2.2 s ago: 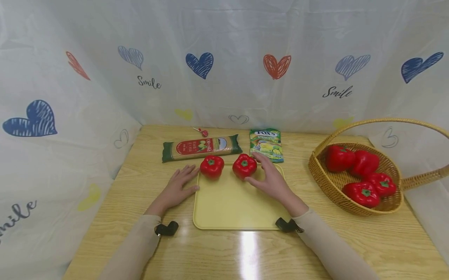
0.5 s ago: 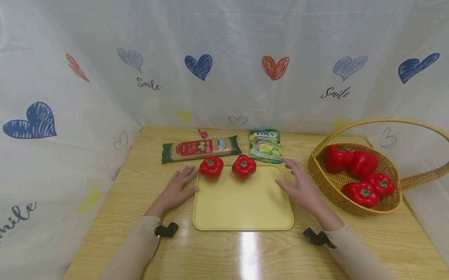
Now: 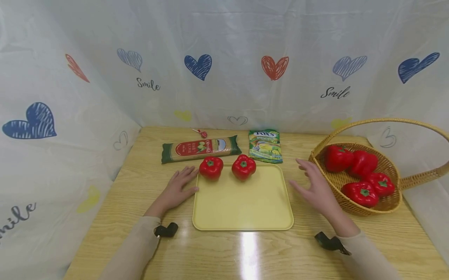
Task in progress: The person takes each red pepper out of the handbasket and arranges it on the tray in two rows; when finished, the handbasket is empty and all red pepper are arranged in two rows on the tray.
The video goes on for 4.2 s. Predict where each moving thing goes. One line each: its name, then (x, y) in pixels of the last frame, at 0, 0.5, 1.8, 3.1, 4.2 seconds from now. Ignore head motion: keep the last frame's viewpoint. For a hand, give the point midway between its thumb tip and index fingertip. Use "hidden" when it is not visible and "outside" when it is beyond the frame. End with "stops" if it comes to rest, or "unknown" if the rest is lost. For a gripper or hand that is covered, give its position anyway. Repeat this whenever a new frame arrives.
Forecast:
red bell pepper: (361, 194) (361, 194) (361, 194) (361, 192) (347, 181)
right hand: (293, 172) (306, 172) (345, 181) (358, 187) (344, 177)

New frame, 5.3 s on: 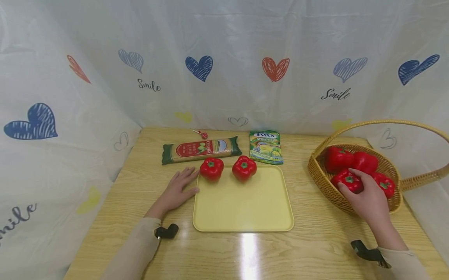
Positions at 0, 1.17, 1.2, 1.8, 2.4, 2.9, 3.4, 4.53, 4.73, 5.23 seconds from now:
red bell pepper: (348, 182) (350, 178) (350, 178) (351, 176) (348, 177) (341, 178) (332, 180) (308, 179) (305, 178) (297, 177)
right hand: (345, 178) (350, 173) (350, 173) (350, 171) (347, 171) (338, 174) (329, 175) (305, 175) (302, 174) (294, 173)

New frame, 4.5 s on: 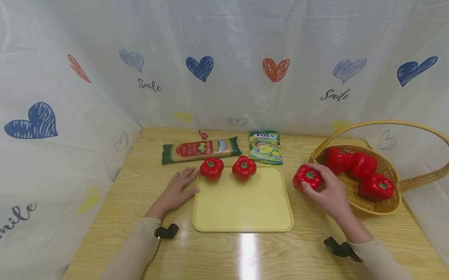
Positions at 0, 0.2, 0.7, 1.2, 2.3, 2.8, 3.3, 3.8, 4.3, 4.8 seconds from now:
red bell pepper: (307, 179) (305, 178) (297, 177) (287, 174) (275, 169) stops
right hand: (305, 175) (302, 175) (293, 173) (284, 171) (270, 165) (271, 165) (271, 165) (272, 165) (275, 166) (281, 168)

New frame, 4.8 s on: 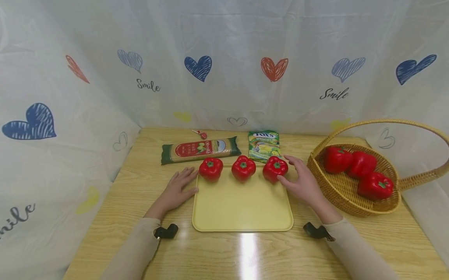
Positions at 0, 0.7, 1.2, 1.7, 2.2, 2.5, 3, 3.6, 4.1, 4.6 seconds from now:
right hand: (281, 167) (296, 168) (308, 167) (320, 163) (336, 155) (342, 151) (344, 146) (336, 149) (334, 151) (334, 156)

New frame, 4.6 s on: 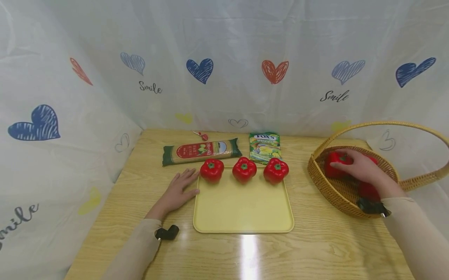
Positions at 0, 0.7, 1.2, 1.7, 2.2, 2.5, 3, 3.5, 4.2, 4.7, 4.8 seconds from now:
red bell pepper: (339, 165) (340, 166) (341, 165) (344, 164) (347, 164) (347, 164) (345, 165) (338, 168) (324, 173) (311, 179) (307, 179)
right hand: (335, 157) (337, 160) (338, 159) (340, 158) (343, 158) (342, 159) (341, 162) (335, 166) (318, 172) (304, 179) (300, 180)

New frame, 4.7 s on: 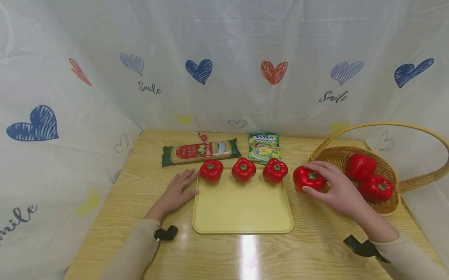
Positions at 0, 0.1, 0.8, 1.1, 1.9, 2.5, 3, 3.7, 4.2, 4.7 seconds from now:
red bell pepper: (309, 179) (306, 180) (288, 186) (280, 188) (258, 191) (243, 193) (233, 194) (220, 197) (215, 195) (213, 196)
right hand: (303, 179) (299, 181) (282, 187) (273, 190) (251, 194) (235, 196) (226, 197) (211, 199) (206, 198) (205, 199)

